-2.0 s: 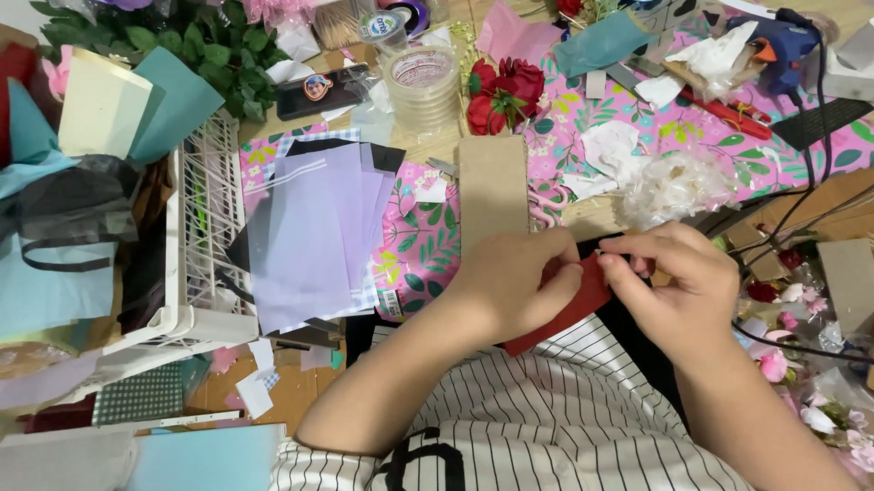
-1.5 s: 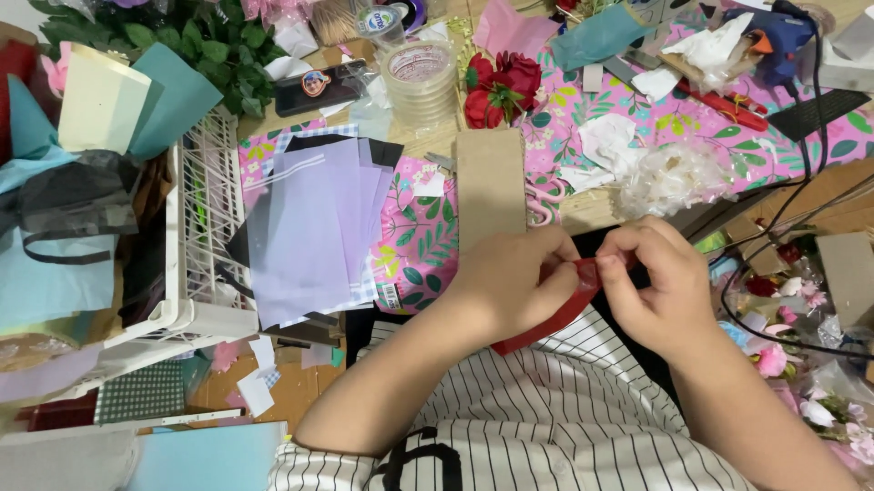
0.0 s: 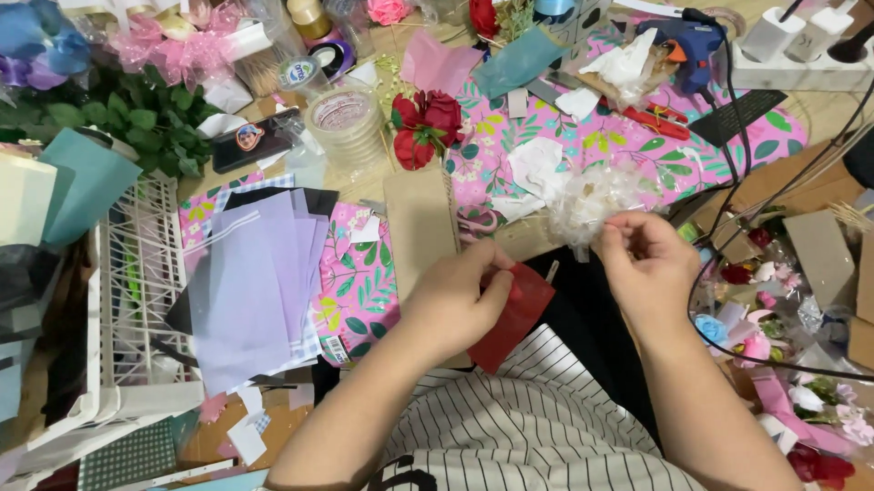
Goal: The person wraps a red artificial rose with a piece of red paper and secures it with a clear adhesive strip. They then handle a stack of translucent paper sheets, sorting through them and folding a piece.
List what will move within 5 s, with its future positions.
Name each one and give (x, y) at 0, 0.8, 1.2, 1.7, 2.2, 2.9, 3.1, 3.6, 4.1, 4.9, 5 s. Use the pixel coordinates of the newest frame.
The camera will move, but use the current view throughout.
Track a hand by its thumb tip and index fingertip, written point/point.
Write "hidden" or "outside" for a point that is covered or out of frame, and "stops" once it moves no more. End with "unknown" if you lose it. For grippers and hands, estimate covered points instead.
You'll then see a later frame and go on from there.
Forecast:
red paper sheet: (513, 316) (529, 302) (523, 311) (504, 330) (501, 332) (505, 356) (515, 355) (526, 323) (487, 295) (422, 311) (425, 300)
small clear tape strip: (552, 271) (562, 253) (556, 260) (536, 279) (534, 287) (533, 313) (533, 317) (561, 332) hidden hidden hidden
left hand: (506, 273)/(510, 270) (511, 259)/(522, 256) (500, 268)/(515, 269) (493, 274)/(499, 285) (490, 287)/(501, 290) (507, 295)/(501, 308) (507, 292)/(503, 303) (483, 266)/(479, 279) (449, 264)/(452, 277) (354, 302)/(362, 309) (346, 304)/(358, 304)
right hand: (610, 228)/(612, 223) (596, 227)/(631, 184) (589, 237)/(599, 232) (543, 274)/(542, 278) (540, 286)/(539, 291) (549, 321)/(546, 308) (547, 325)/(546, 319) (579, 330)/(576, 322) (582, 213)/(620, 159) (466, 302)/(476, 244) (467, 295)/(475, 229)

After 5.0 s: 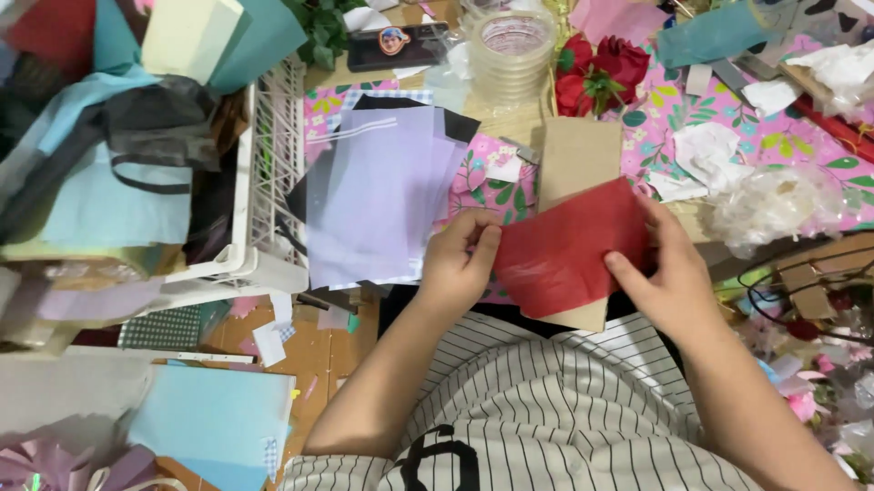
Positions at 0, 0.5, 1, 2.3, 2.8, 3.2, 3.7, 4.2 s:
red paper sheet: (569, 250) (571, 251) (470, 280) (410, 203) (415, 200) (423, 220) (431, 218) (421, 235)
stack of lilac, black and gingham sheets: (378, 191) (378, 191) (378, 191) (403, 171) (416, 180) (432, 204) (437, 203) (428, 210)
left hand: (493, 229)/(501, 234) (463, 266)/(493, 261) (436, 313)/(461, 287) (384, 209)/(359, 184) (374, 201)/(337, 197) (391, 229)/(345, 193) (380, 213)/(330, 191) (378, 208)/(351, 200)
right hand: (612, 257)/(639, 192) (662, 234)/(677, 213) (514, 218)/(495, 221) (437, 235)/(448, 209) (461, 236)/(470, 218) (417, 255)/(447, 237) (442, 259)/(472, 242) (427, 259)/(439, 244)

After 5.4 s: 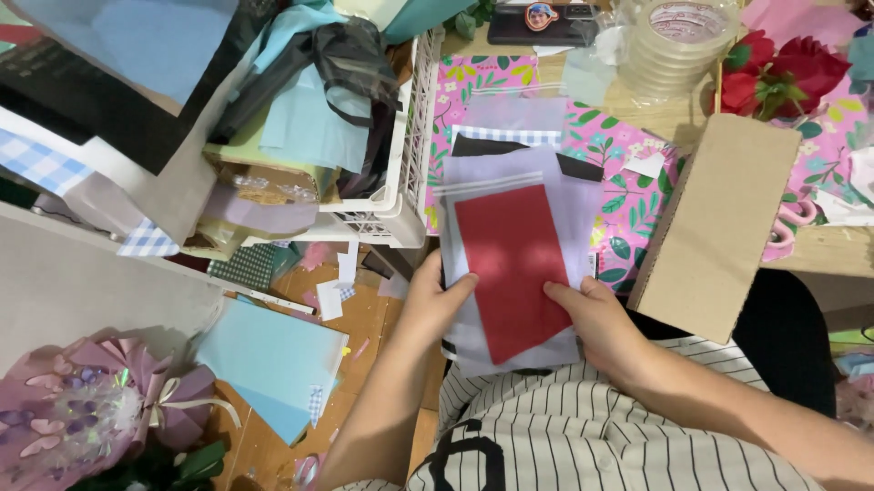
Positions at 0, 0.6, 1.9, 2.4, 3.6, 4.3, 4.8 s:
red paper sheet: (515, 271) (636, 191) (737, 174) (732, 173) (719, 180) (723, 176) (736, 168)
stack of lilac, black and gingham sheets: (519, 248) (637, 150) (713, 143) (707, 141) (708, 145) (704, 144) (713, 139)
translucent white-striped sheet: hidden hidden (508, 153) (494, 187) (526, 140) (517, 123) (533, 226)
left hand: (475, 272)/(465, 247) (457, 207)/(493, 202) (476, 172)/(477, 153) (473, 199)/(473, 183) (505, 155)/(493, 141) (464, 158)/(469, 148) (506, 247)/(504, 250)
right hand: (537, 280)/(534, 275) (646, 222)/(673, 186) (722, 226)/(764, 176) (725, 225)/(768, 177) (718, 228)/(751, 180) (718, 226)/(753, 174) (728, 226)/(760, 182)

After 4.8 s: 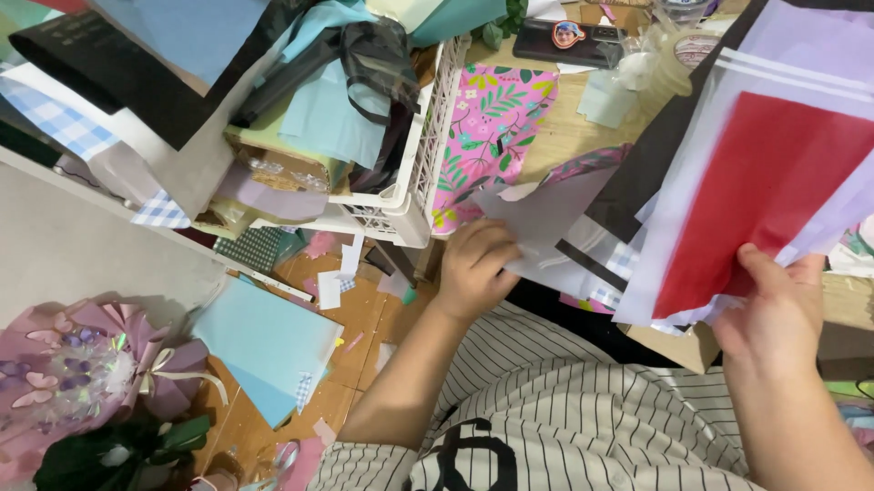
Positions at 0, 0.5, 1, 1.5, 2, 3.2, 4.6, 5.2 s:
red paper sheet: (758, 195) (764, 195) (759, 194) (771, 200) (606, 308) (532, 285) (608, 269) (709, 135)
stack of lilac, black and gingham sheets: (737, 164) (743, 163) (738, 166) (750, 173) (668, 233) (512, 272) (638, 237) (693, 128)
translucent white-striped sheet: (546, 232) (560, 245) (562, 221) (567, 222) (513, 207) (568, 219) (475, 150) (468, 155)
left hand: (517, 250)/(514, 252) (522, 258)/(515, 256) (516, 246)/(522, 232) (505, 250)/(511, 239) (498, 221)/(507, 183) (528, 246)/(537, 230) (475, 193)/(476, 182) (455, 219)/(434, 184)
right hand: (743, 253)/(781, 212) (746, 257)/(787, 213) (746, 257)/(782, 214) (750, 253)/(775, 216) (676, 261)/(681, 251) (604, 246)/(613, 237) (692, 216)/(698, 203) (719, 181)/(760, 137)

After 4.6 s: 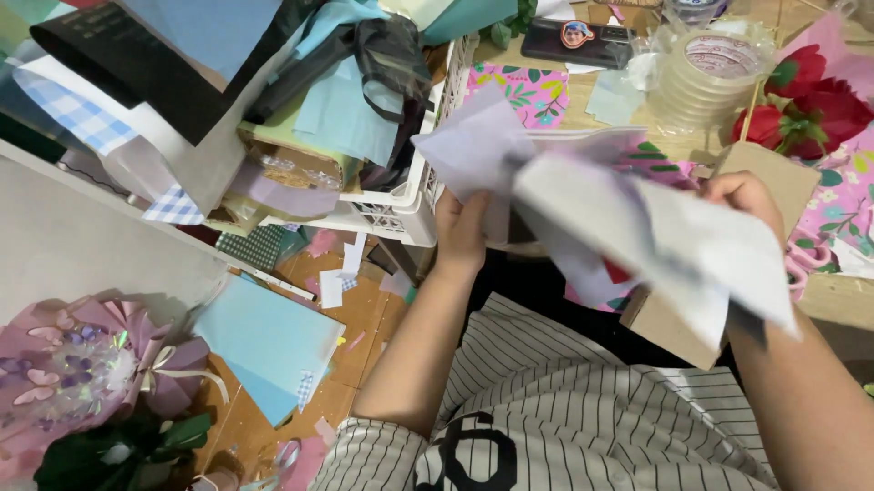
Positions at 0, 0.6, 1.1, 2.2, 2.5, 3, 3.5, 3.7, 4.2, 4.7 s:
red paper sheet: (617, 270) (722, 136) (729, 141) (701, 165) (691, 208) (655, 257) (658, 278) (667, 291) (724, 278) (747, 258)
stack of lilac, black and gingham sheets: (649, 239) (706, 129) (716, 112) (697, 135) (685, 156) (667, 193) (672, 216) (681, 231) (730, 224) (751, 219)
translucent white-striped sheet: (485, 150) (480, 154) (640, 202) (646, 246) (633, 234) (635, 263) (635, 284) (641, 296) (686, 284) (717, 266)
translucent white-striped sheet: hidden hidden hidden hidden hidden (562, 151) (562, 151) (562, 151) (562, 151) (539, 149)
left hand: (484, 193)/(485, 181) (465, 219)/(446, 184) (628, 253)/(611, 175) (617, 239)/(603, 225) (581, 200)/(558, 210) (596, 214)/(503, 153) (597, 236)/(575, 197) (602, 242)/(592, 216) (620, 250)/(621, 231) (517, 203)/(505, 174)
right hand: (703, 218)/(710, 205) (732, 183)/(775, 139) (723, 197)/(749, 159) (703, 234)/(724, 204) (694, 249)/(710, 230) (685, 272)/(684, 290) (697, 292)/(718, 234) (705, 297)/(693, 275) (746, 259)/(766, 224) (787, 252)/(824, 231)

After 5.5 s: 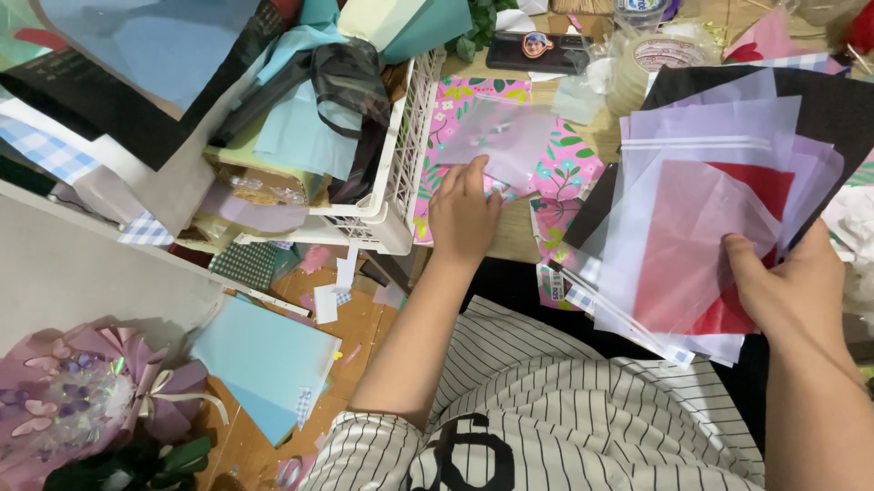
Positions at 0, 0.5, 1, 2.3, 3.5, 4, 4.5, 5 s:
red paper sheet: (707, 247) (705, 247) (699, 250) (727, 263) (547, 203) (561, 159) (543, 154) (585, 151)
stack of lilac, black and gingham sheets: (710, 209) (707, 209) (706, 205) (751, 203) (516, 184) (533, 152) (523, 166) (555, 149)
translucent white-striped sheet: (680, 256) (678, 256) (671, 256) (686, 268) (520, 230) (535, 177) (523, 183) (561, 169)
translucent white-striped sheet: (494, 142) (465, 117) (479, 102) (796, 273) (499, 227) (546, 158) (590, 152) (665, 255)
left hand: (492, 196)/(483, 160) (505, 194)/(454, 132) (499, 178)/(457, 118) (594, 289)/(579, 245) (475, 227)/(452, 192) (497, 187)/(475, 165) (531, 194)/(468, 138) (704, 297)/(711, 254)
right hand: (739, 239)/(774, 225) (734, 240)/(771, 211) (730, 241)/(760, 201) (704, 266)/(737, 217) (628, 275)/(628, 247) (618, 242)/(630, 230) (676, 244)/(678, 231) (734, 300)/(732, 291)

